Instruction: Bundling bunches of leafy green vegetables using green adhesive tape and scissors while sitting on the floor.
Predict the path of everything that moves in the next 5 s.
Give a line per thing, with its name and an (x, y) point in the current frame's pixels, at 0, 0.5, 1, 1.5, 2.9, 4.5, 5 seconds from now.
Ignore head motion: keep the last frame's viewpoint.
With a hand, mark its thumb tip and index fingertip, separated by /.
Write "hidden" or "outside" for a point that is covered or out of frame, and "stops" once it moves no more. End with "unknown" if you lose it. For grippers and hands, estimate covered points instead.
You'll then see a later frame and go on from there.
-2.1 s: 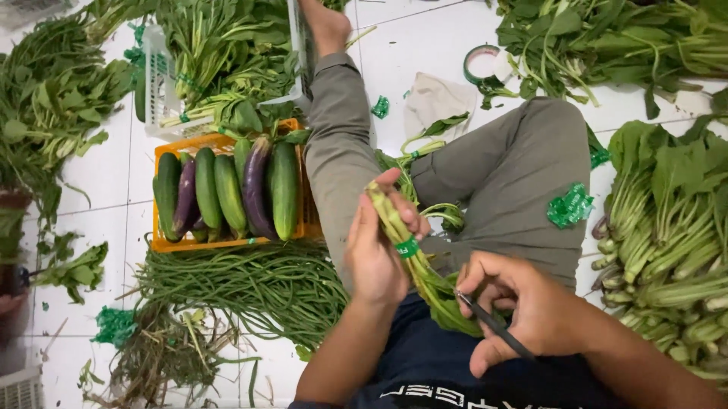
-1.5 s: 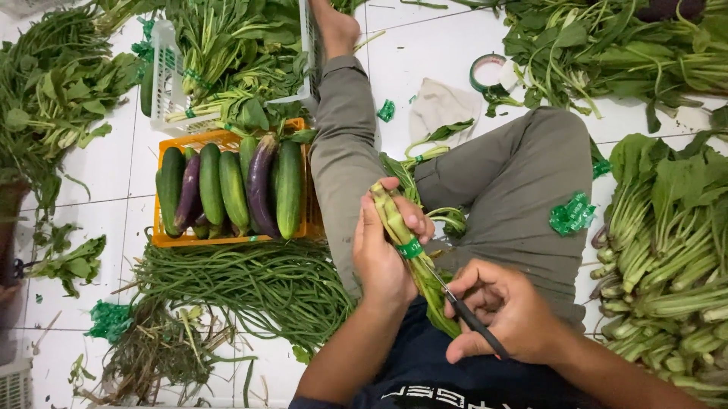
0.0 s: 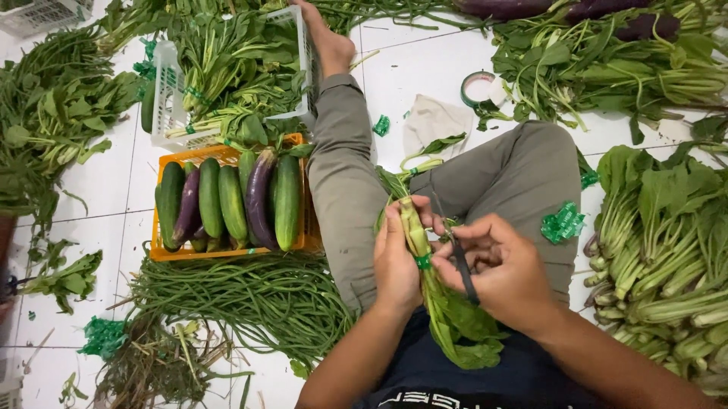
black scissors with orange-trimmed handles: (460, 259) (491, 240) (520, 232) (564, 186) (622, 218) outside outside
bunch of leafy greens with a yellowed leaf: (438, 290) (454, 288) (464, 278) (447, 277) (399, 277) outside hidden
strip of green printed tape: (424, 262) (450, 236) (468, 228) (507, 199) (594, 216) hidden hidden
strip of green printed tape: hidden hidden hidden hidden hidden (431, 251) (421, 264)
left hand: (388, 208)/(425, 202) (408, 209)/(431, 196) (427, 215)/(433, 183) (370, 194)/(393, 170) (319, 227)/(329, 207) (413, 255)/(403, 232) (430, 272)/(412, 257)
right hand: (442, 272)/(455, 241) (470, 249)/(487, 217) (498, 241)/(520, 207) (539, 199)/(576, 174) (597, 217)/(621, 199) outside unknown

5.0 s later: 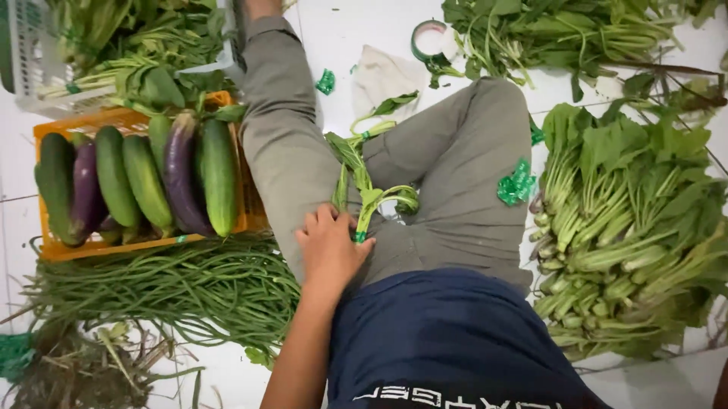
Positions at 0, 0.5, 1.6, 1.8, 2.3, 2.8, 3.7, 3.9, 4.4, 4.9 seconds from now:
black scissors with orange-trimmed handles: (674, 261) (638, 215) (432, 308) (431, 306) (422, 295) (460, 259) (424, 256) (420, 263) (425, 231) (442, 261)
bunch of leafy greens with curved stems: (369, 202) (300, 188) (348, 216) (351, 215) (355, 212) (364, 212) (354, 228) (351, 233) (316, 296) (329, 275)
strip of green printed tape: (359, 236) hidden (370, 243) (373, 244) (379, 240) (388, 247) hidden hidden (409, 258) (441, 227)
left hand: (369, 244)/(350, 230) (299, 220)/(291, 206) (361, 251)/(359, 208) (363, 252)/(361, 206) (372, 250)/(363, 203) (380, 256)/(374, 218) (374, 253)/(382, 229) (352, 233)/(366, 217) (392, 331)/(407, 344) (364, 308)/(374, 313)

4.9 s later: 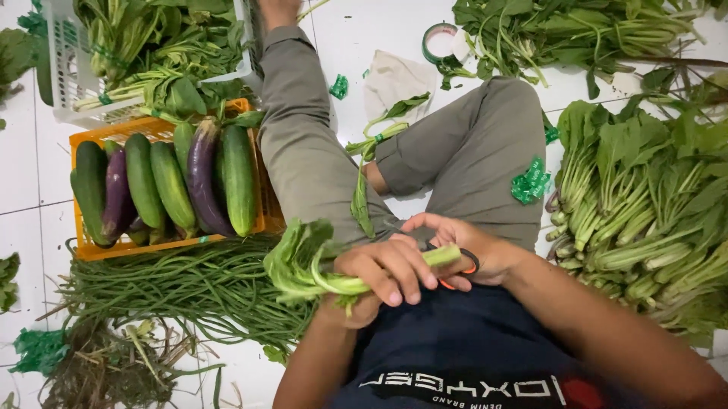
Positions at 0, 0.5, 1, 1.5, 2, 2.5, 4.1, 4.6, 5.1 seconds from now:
black scissors with orange-trimmed handles: (457, 264) (525, 192) (540, 194) (545, 190) (547, 190) (422, 246) hidden (566, 198) (530, 214)
bunch of leafy greens with curved stems: (347, 278) (283, 257) (280, 257) (280, 258) (291, 255) (362, 210) hidden hidden hidden
slim bunch of leafy greens: (367, 150) (367, 150) (367, 150) (367, 150) (367, 150) (367, 150) (367, 150) (367, 150) (371, 134)
strip of green printed tape: (455, 230) (485, 202) (522, 187) (529, 177) hidden hidden hidden hidden hidden
left hand: (382, 310)/(391, 315) (310, 254)/(303, 250) (306, 247)/(304, 243) (311, 245)/(309, 242) (303, 247)/(314, 241) (364, 212)/(392, 227) (302, 234)/(300, 212) (350, 219)/(333, 206) (368, 138)/(361, 139)
right hand: (432, 276)/(407, 229) (508, 202)/(528, 156) (539, 198)/(540, 163) (532, 189)/(551, 154) (523, 194)/(554, 153) (405, 269)/(418, 231) unknown

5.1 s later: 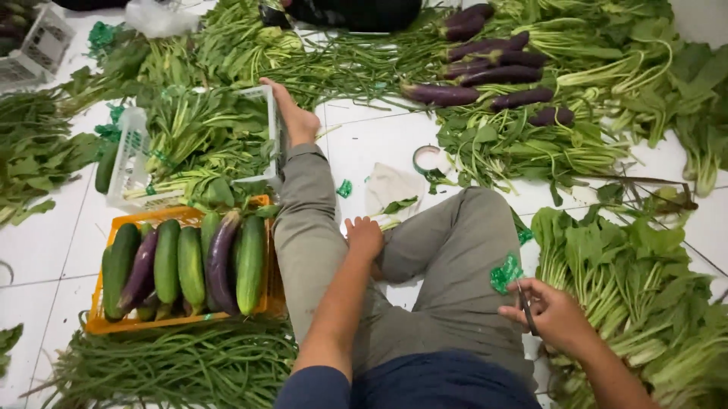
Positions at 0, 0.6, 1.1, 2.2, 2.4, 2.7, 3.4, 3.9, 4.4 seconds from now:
black scissors with orange-trimmed handles: (527, 309) (510, 298) (493, 324) (517, 382) (516, 381) (518, 379) (516, 380) (513, 384) (509, 383)
slim bunch of leafy greens: (381, 227) (361, 219) (377, 265) (418, 339) (424, 341) stops
strip of green printed tape: hidden hidden (380, 266) (425, 350) (432, 353) (434, 351) stops
left hand: (377, 231)/(371, 231) (361, 207)/(369, 202) (381, 290)/(383, 243) (410, 352)/(410, 348) (415, 352)/(416, 350) (419, 351)/(419, 349) (417, 351)/(420, 353) (419, 357)/(420, 357) (423, 360)/(417, 360)
right hand: (500, 313)/(507, 292) (488, 305)/(494, 279) (476, 358)/(490, 301) outside/(501, 384) outside/(500, 382) outside/(508, 383) outside/(500, 377) outside/(498, 381) outside/(496, 377)

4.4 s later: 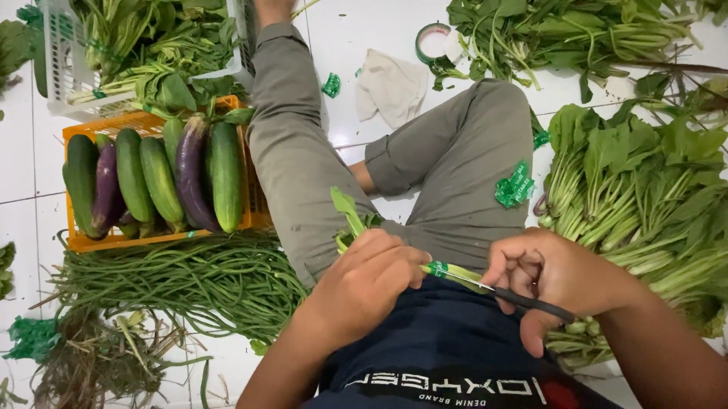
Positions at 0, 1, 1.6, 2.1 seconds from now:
black scissors with orange-trimmed handles: (512, 297) (522, 287) (535, 297) (507, 302)
slim bunch of leafy greens: (423, 266) (418, 277) (447, 265) (437, 228)
strip of green printed tape: (437, 268) (454, 270) (437, 263) (432, 255)
left hand: (418, 279)/(412, 280) (436, 305)/(436, 303) (428, 249)/(440, 245) (406, 240)/(430, 211)
right hand: (536, 347)/(498, 289) (565, 309)/(508, 275) (548, 329)/(501, 281) (520, 341)/(491, 295)

